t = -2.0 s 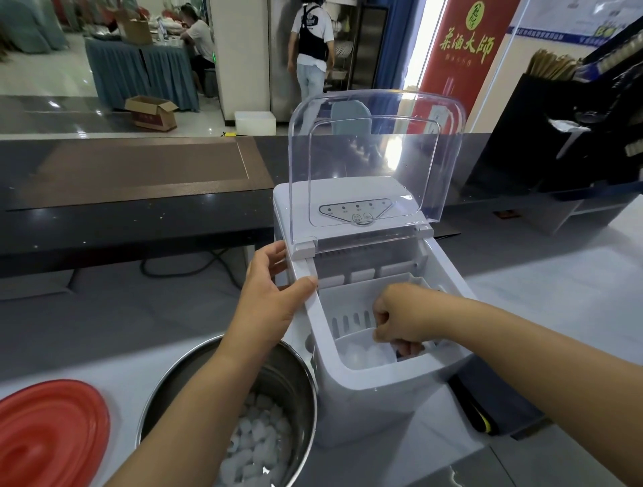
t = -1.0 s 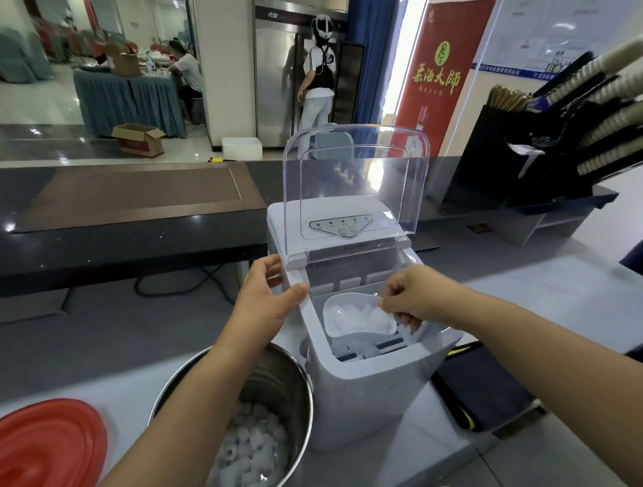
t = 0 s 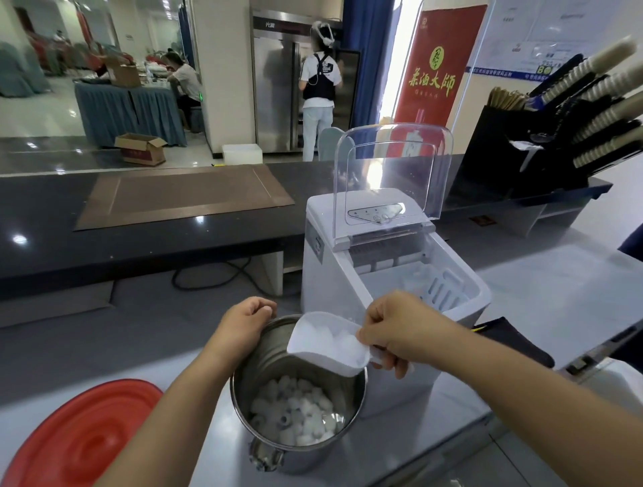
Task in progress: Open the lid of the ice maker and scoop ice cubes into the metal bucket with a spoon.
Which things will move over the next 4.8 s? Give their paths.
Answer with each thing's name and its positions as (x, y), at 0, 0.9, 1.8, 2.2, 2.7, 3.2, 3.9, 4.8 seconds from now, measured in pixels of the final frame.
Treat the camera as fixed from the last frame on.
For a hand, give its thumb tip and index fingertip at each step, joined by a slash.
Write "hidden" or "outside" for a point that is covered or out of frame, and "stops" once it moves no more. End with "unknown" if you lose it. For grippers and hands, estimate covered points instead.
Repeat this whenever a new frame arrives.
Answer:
white plastic ice scoop: (332, 343) (299, 376) (407, 265) (434, 286) (419, 303) (416, 304) (393, 314) (392, 295)
left hand: (267, 310)/(279, 308) (268, 313)/(278, 318) (335, 267)/(328, 259) (350, 253)/(324, 236) (347, 253)/(331, 236) (348, 253)/(332, 236) (348, 253)/(333, 235) (346, 254)/(329, 239)
right hand: (371, 336)/(375, 347) (327, 350)/(330, 355) (434, 251)/(444, 263) (451, 253)/(445, 258) (433, 268)/(425, 273) (422, 268)/(422, 275) (402, 285)/(405, 290) (405, 277)/(417, 284)

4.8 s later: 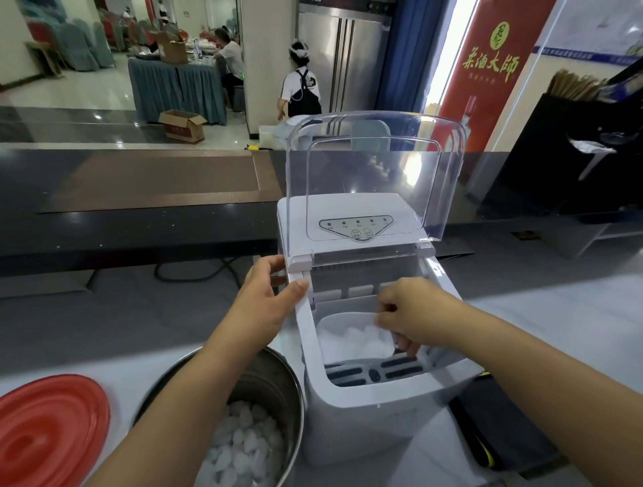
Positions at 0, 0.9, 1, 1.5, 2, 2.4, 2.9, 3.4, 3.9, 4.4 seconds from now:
white plastic ice scoop: (357, 337) (252, 407) (230, 426) (196, 456) (203, 404) (338, 313) (408, 323) (414, 346) (379, 361) (353, 370)
left hand: (303, 277)/(291, 254) (200, 298)/(212, 293) (188, 300)/(200, 296) (155, 310)/(169, 307) (193, 293)/(207, 289) (277, 283)/(272, 257) (296, 255)/(301, 232) (309, 264)/(311, 241) stops
right hand: (379, 315)/(391, 328) (303, 382)/(312, 414) (287, 400)/(290, 430) (247, 414)/(250, 413) (244, 365)/(262, 382) (366, 287)/(385, 304) (404, 285)/(418, 291) (418, 302)/(423, 307) (384, 320)/(399, 321) (359, 338)/(376, 344)

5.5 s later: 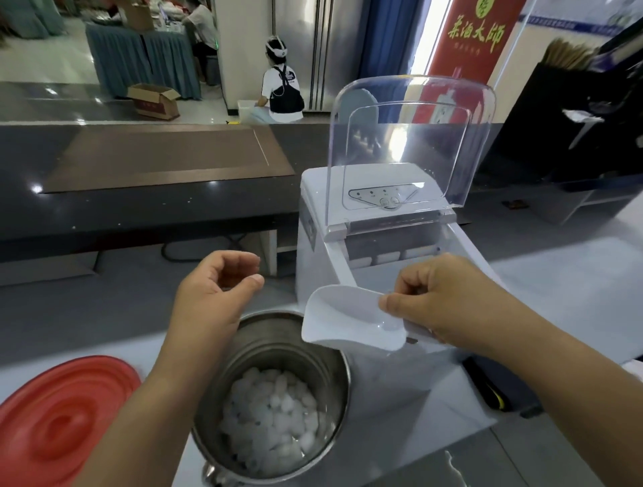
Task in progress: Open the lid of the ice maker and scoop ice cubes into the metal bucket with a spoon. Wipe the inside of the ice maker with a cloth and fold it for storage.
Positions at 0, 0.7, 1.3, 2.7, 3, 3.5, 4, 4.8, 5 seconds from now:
white plastic ice scoop: (356, 319) (278, 412) (277, 433) (216, 448) hidden hidden hidden hidden hidden
yellow and dark grey cloth: (499, 386) (499, 386) (499, 386) (499, 386) (499, 386) (499, 386) (529, 363) (599, 354) (642, 336)
metal bucket: (271, 397) (271, 397) (275, 388) (213, 350) stops
left hand: (259, 275)/(260, 259) (209, 326)/(208, 320) (195, 353)/(199, 353) (286, 310)/(285, 320) (443, 320)/(435, 339) (608, 345)/(599, 347) (499, 346)/(489, 337) (592, 293)/(606, 306) (581, 295)/(581, 292)
right hand: (377, 294)/(408, 316) (309, 375)/(312, 370) (295, 370)/(285, 359) (333, 330)/(318, 333) (481, 340)/(469, 336) (598, 345)/(589, 341) (568, 348)/(561, 346) (607, 333)/(610, 330) outside

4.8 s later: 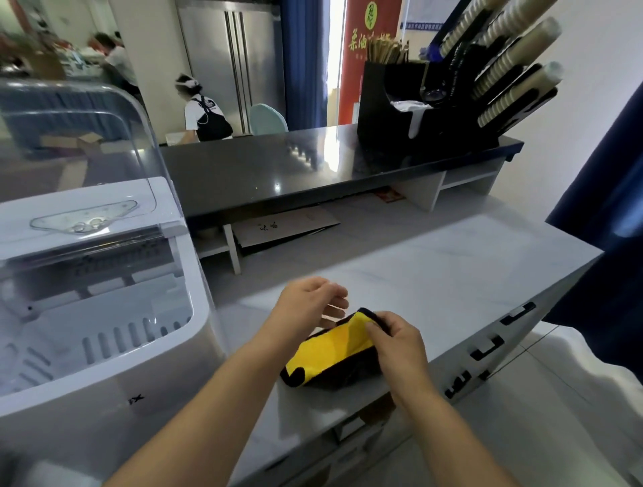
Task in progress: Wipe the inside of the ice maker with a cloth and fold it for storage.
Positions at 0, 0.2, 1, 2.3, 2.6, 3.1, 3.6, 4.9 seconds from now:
yellow and dark grey cloth: (334, 351) (341, 326) (379, 300) (357, 301) (364, 280) (221, 222) (114, 176) outside
left hand: (333, 284)/(347, 295) (322, 288)/(325, 285) (323, 255)/(335, 269) (255, 191)/(231, 187) (369, 275)/(340, 185) (246, 190)/(226, 169) outside outside
right hand: (365, 323)/(358, 321) (382, 290)/(377, 287) (441, 163)/(443, 159) (356, 231)/(351, 236) (337, 188)/(340, 196) (200, 241)/(236, 159) (117, 195)/(127, 121) outside

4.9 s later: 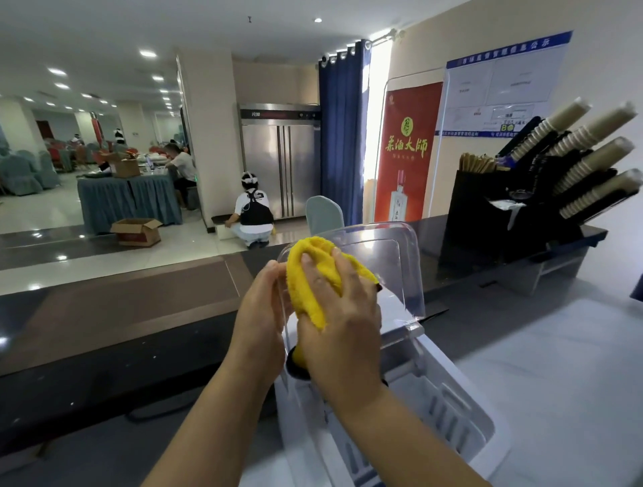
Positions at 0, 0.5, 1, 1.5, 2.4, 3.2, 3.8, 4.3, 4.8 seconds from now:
yellow and dark grey cloth: (320, 286) (323, 340) (371, 333) (410, 334) (370, 359) (401, 380) (345, 452) outside (473, 468)
right hand: (306, 304)/(308, 249) (316, 380)/(295, 333) (385, 392)/(347, 345) (422, 381)/(393, 333) (394, 437)/(365, 386) (412, 379)/(361, 350) (362, 445)/(297, 434) outside (493, 452)/(461, 486)

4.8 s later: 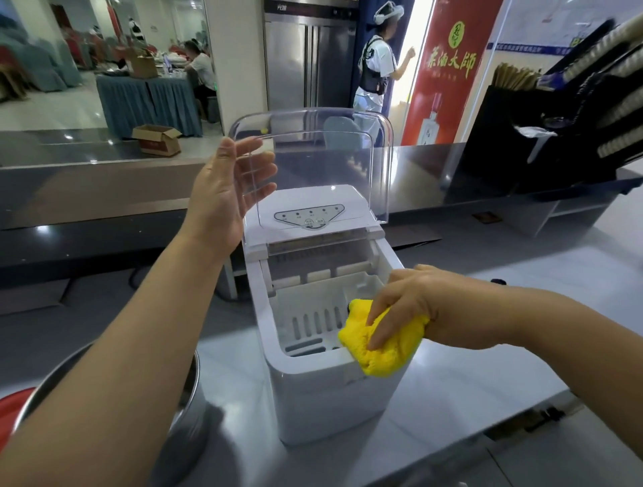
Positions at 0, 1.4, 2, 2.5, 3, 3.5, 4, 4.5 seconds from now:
yellow and dark grey cloth: (380, 336) (395, 276) (399, 296) (303, 293) (296, 307) (305, 333) (340, 329) (334, 290)
left hand: (226, 139)/(263, 147) (256, 197)/(273, 208) (250, 200)/(268, 209) (253, 218)/(271, 224) (253, 217)/(270, 221) (251, 221)/(272, 223) (253, 220)/(272, 223) (305, 241)/(280, 213)
right hand: (403, 329)/(362, 345) (421, 279)/(379, 268) (414, 286)/(369, 280) (311, 277)/(293, 249) (297, 319)/(280, 288) (316, 341)/(292, 329) (362, 319)/(332, 321) (350, 296)/(335, 259)

